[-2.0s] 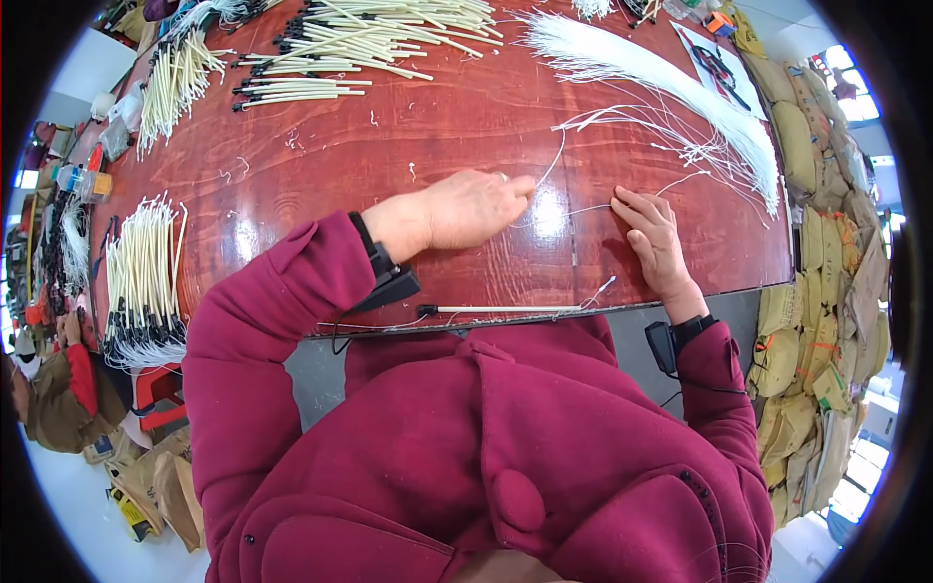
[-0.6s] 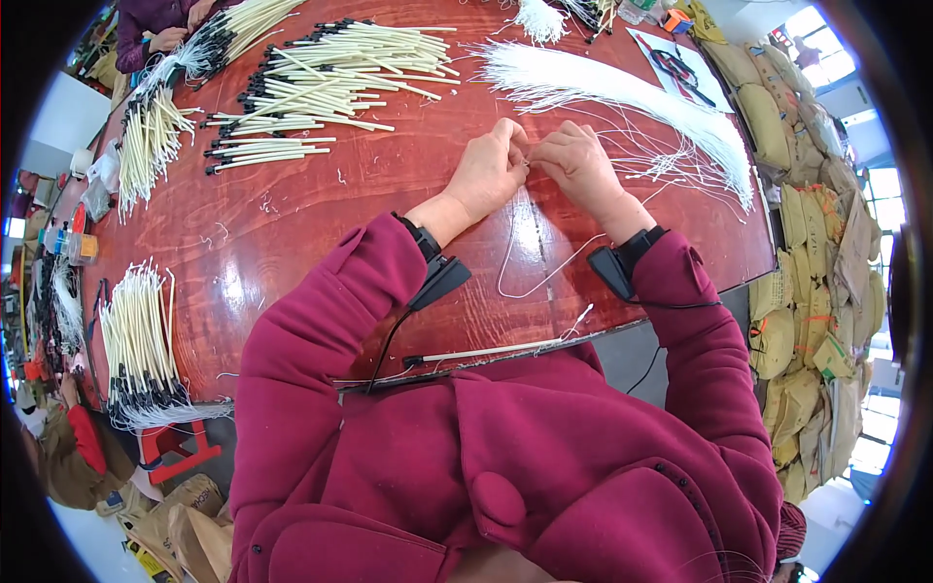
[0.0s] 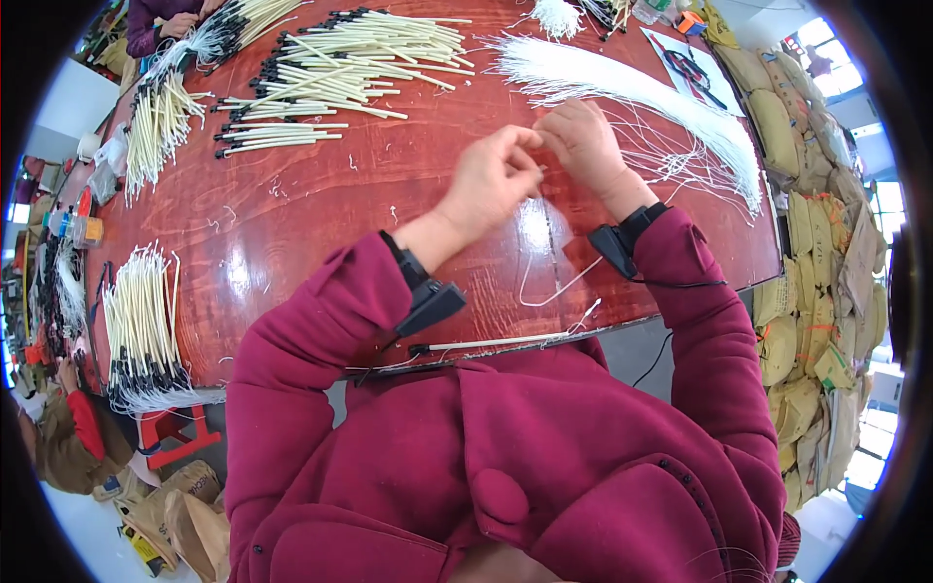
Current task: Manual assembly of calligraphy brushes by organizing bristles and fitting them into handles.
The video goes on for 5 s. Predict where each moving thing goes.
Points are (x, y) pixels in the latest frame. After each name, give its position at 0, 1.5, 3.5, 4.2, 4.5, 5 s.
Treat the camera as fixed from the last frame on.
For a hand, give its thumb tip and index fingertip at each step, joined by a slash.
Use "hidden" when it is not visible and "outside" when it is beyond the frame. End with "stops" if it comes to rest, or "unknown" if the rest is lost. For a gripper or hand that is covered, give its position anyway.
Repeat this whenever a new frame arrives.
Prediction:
cream tube with black tip: hidden hidden (375, 253) (405, 251) (491, 284) (507, 308)
thin white string: (525, 277) (511, 233) (503, 231) (479, 240) (376, 310) (393, 345)
left hand: (536, 173)/(535, 153) (333, 194)/(317, 189) (406, 256)/(406, 252) (340, 265)/(331, 262) (210, 349)/(204, 348) (435, 204)/(425, 183)
right hand: (540, 139)/(542, 132) (563, 279)/(559, 229) (543, 272)/(535, 225) (485, 247)/(480, 237) (560, 270)/(560, 263) (585, 173)/(594, 144)

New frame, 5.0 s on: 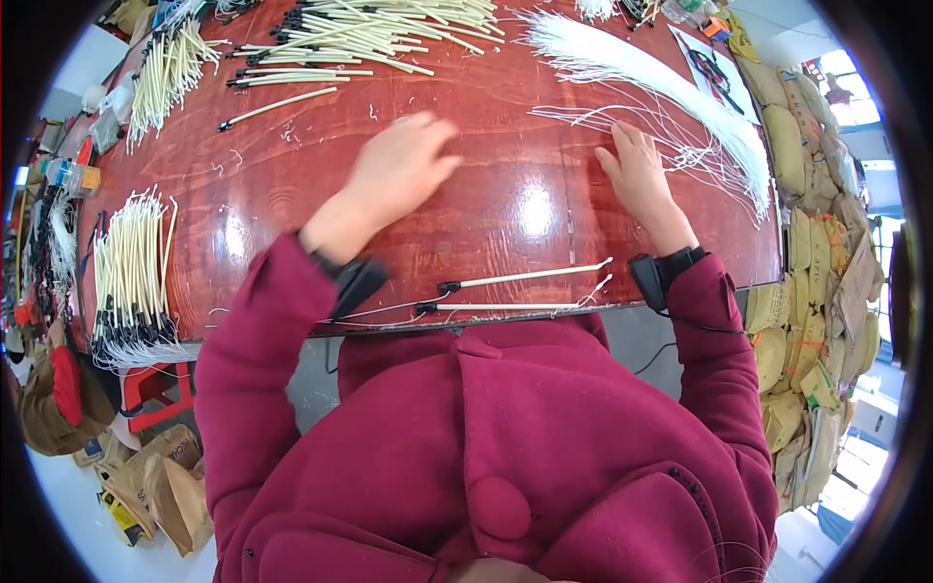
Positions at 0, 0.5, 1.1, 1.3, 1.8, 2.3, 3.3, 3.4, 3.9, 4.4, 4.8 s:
cream tube with black tip: (277, 105) (277, 105) (277, 105) (273, 108) (270, 222) (287, 244) (423, 202) (439, 203) (463, 226) (525, 268) (525, 268)
thin white string: (627, 128) (591, 149) (520, 198) (527, 200) (513, 197) (514, 197) (526, 199) (533, 200) (493, 221) (395, 291) (395, 291)
left hand: (450, 164)/(442, 142) (507, 133)/(496, 124) (344, 165)/(331, 153) (312, 97)/(306, 88) (310, 196)/(308, 192) (328, 227)/(324, 220) (480, 219)/(479, 207) (422, 209)/(413, 191) (335, 245)/(332, 227) (316, 212)/(307, 192) (548, 126)/(537, 115)
right hand: (601, 153)/(611, 126) (589, 174)/(594, 144) (589, 226)/(583, 187) (590, 225)/(583, 188) (591, 215)/(583, 183) (589, 215)/(581, 184) (550, 219)/(548, 170) (558, 210)/(559, 163) (543, 218)/(541, 212) (605, 175)/(605, 145) (594, 157)/(594, 126)

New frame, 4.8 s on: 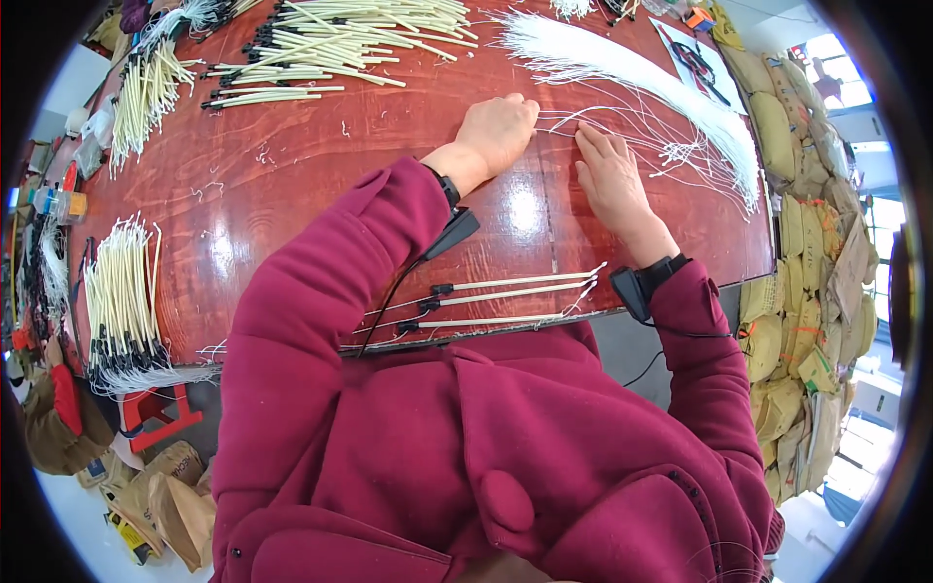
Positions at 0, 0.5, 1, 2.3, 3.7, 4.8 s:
cream tube with black tip: hidden hidden (275, 93) (256, 255) (412, 215) (485, 263)
thin white string: (620, 146) (518, 194) (501, 200) (490, 194) (487, 202) (351, 292)
left hand: (533, 133)/(521, 122) (367, 221)/(357, 213) (314, 92)/(309, 83) (303, 238)/(301, 232) (344, 241)/(317, 208) (213, 326)/(206, 327)
right hand: (580, 163)/(580, 131) (567, 228)/(561, 188) (564, 224)/(557, 191) (562, 211)/(554, 186) (509, 208)/(500, 176) (565, 243)/(564, 237)

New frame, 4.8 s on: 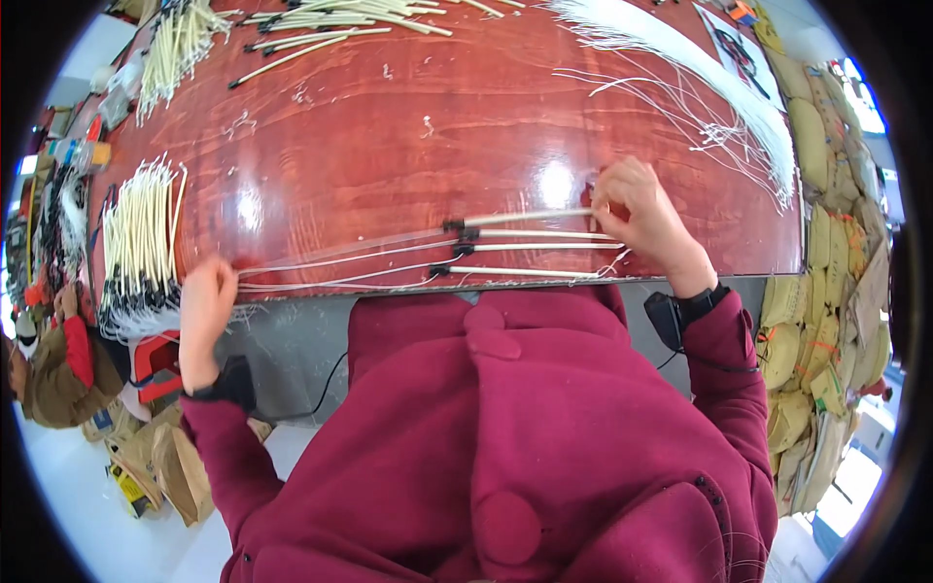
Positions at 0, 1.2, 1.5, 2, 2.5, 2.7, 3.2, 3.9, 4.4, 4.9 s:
cream tube with black tip: (522, 217) (524, 236) stops
cream tube with black tip: (287, 58) (287, 58) (287, 58) (293, 60) (277, 143) (285, 205) (304, 206) (414, 151) (445, 150) (532, 232)
thin white string: (379, 243) (398, 245) stops
thin white string: hidden (568, 140) (557, 149) (558, 153) (548, 150) (544, 149) (539, 148) (542, 147) (526, 145) (382, 226)
left hand: (234, 269)/(226, 270) (406, 162)/(408, 158) (395, 169)/(390, 162) (328, 49)/(318, 42) (320, 115)/(318, 109) (323, 186)/(323, 179) (339, 188)/(337, 182) (475, 153)/(475, 144) (367, 160)/(354, 145) (208, 249)/(203, 245)
right hand: (603, 207)/(603, 200) (603, 170)/(610, 126) (590, 190)/(594, 139) (597, 189)/(592, 141) unknown

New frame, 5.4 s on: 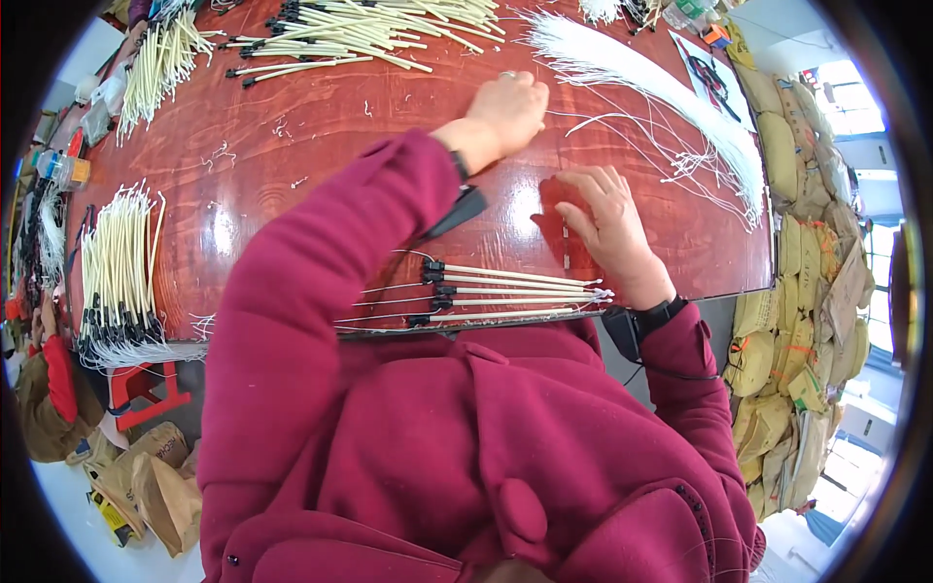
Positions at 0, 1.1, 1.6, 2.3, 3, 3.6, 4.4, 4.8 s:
cream tube with black tip: hidden hidden (315, 61) (276, 259) (294, 270) (325, 221) stops
thin white string: (620, 128) (528, 195) (525, 194) (506, 190) (509, 191) (497, 163) (497, 178) (504, 195)
left hand: (537, 121)/(526, 104) (376, 186)/(367, 175) (346, 58)/(352, 51) (339, 227)/(340, 219) (362, 228)/(360, 220) (388, 182)/(395, 171) (388, 190)/(427, 165) (394, 197)/(418, 176)
right hand: (566, 207)/(567, 179) (558, 236)/(560, 187) (560, 231)/(561, 189) (563, 220)/(559, 184) (559, 218)/(556, 185) (555, 227)/(546, 195) stops

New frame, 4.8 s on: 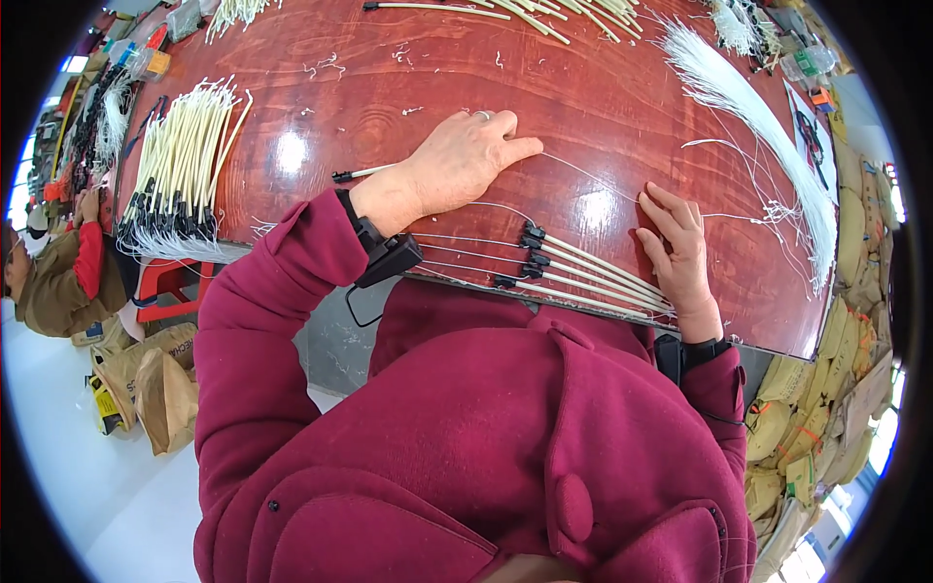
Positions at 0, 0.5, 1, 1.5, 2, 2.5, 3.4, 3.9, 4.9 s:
cream tube with black tip: (420, 162) (440, 150) (545, 165) (537, 167) (547, 169) (541, 170) (526, 169) (602, 245) (613, 253)
thin white string: (609, 185) (608, 188) (639, 200) (631, 202) (629, 195) (635, 192) (577, 181) (453, 214) (381, 130)
left hand: (500, 155)/(529, 142) (518, 159)/(514, 152) (562, 180)/(558, 166) (555, 174)/(560, 173) (575, 180)/(578, 178) (567, 178)/(573, 175) (456, 153)/(456, 143) (261, 188)/(254, 185) (659, 137)/(654, 124)
right hand: (645, 231)/(644, 195) (638, 235)/(635, 190) (655, 225)/(674, 177) (625, 252)/(637, 201) (612, 241)/(629, 186) (624, 244)/(637, 196) (606, 199)/(606, 170) (663, 265)/(666, 260) (666, 226)/(672, 204)

